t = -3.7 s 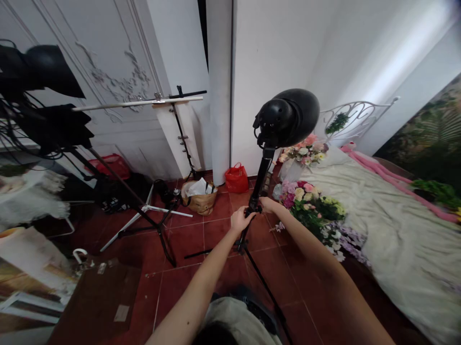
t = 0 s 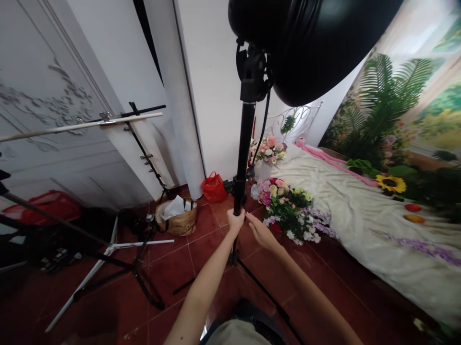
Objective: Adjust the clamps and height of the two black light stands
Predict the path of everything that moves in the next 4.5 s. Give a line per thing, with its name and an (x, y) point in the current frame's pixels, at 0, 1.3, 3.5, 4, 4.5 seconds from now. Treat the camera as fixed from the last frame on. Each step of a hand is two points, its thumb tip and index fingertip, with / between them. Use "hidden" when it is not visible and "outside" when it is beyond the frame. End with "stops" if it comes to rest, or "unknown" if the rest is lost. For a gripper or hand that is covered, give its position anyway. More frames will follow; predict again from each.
black light stand with dome reflector lamp: (240, 182) (239, 184) (237, 180) (235, 172) hidden
left hand: (243, 209)/(241, 214) (245, 212)/(241, 217) (246, 212)/(244, 214) (251, 213)/(246, 215) (385, 339)/(373, 323)

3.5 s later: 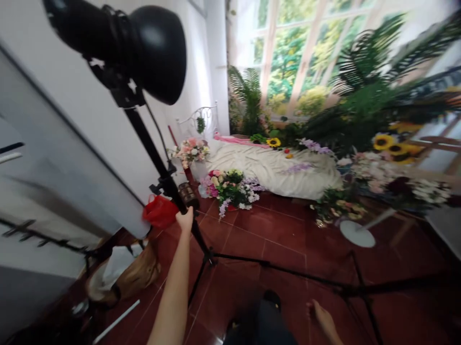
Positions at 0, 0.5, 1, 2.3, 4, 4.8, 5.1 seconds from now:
black light stand with dome reflector lamp: (169, 186) (161, 178) hidden hidden hidden hidden hidden
black light stand with red-labelled ZHEYU studio light: (432, 281) (432, 281) (432, 281) outside outside outside outside
left hand: (191, 207)/(191, 210) (195, 205)/(192, 209) (293, 222)/(287, 219) outside outside outside outside
right hand: (311, 299)/(311, 305) (368, 308)/(361, 311) outside outside outside outside outside

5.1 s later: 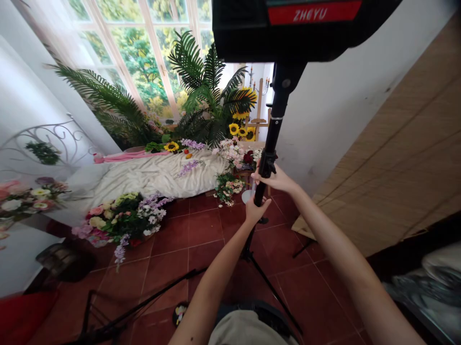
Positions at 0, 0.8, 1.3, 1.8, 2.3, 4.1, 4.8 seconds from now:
right hand: (253, 179)/(255, 170) (258, 183)/(265, 167) (262, 224)/(268, 210) (266, 226)/(261, 215) (268, 217)/(270, 217) unknown

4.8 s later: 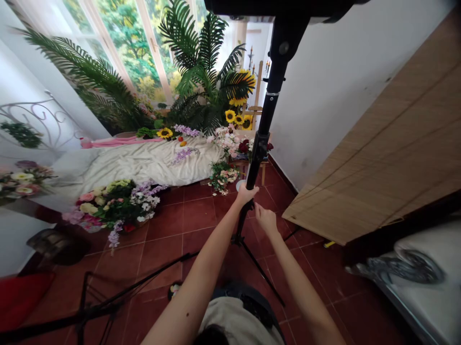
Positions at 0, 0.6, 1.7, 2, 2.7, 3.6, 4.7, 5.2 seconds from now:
left hand: (258, 188)/(255, 191) (260, 189)/(254, 191) (165, 311)/(165, 314) unknown
right hand: (256, 206)/(257, 208) (256, 204)/(254, 212) (206, 238)/(210, 248) (124, 327)/(131, 331) unknown

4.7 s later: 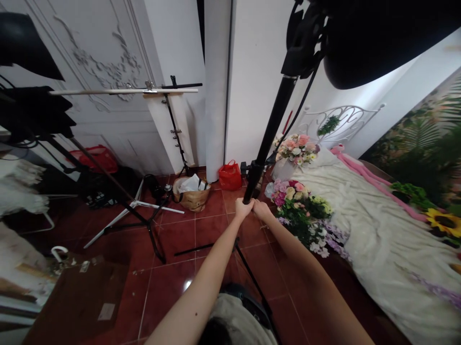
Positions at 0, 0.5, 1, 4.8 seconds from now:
black light stand with dome reflector lamp: (256, 172) (255, 172) (255, 172) (248, 192)
left hand: (254, 200)/(250, 206) (253, 201)/(250, 205) (253, 201)/(250, 205) (249, 214)/(247, 206)

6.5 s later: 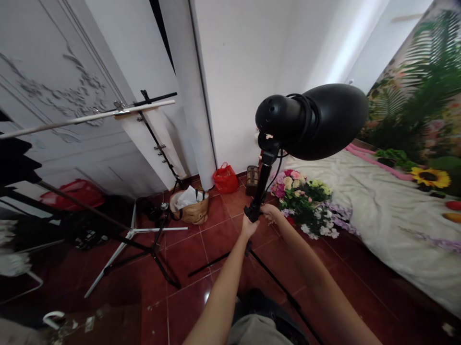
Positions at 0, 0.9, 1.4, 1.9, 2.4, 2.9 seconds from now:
black light stand with dome reflector lamp: (256, 204) (270, 217) (278, 224) (351, 320) hidden hidden

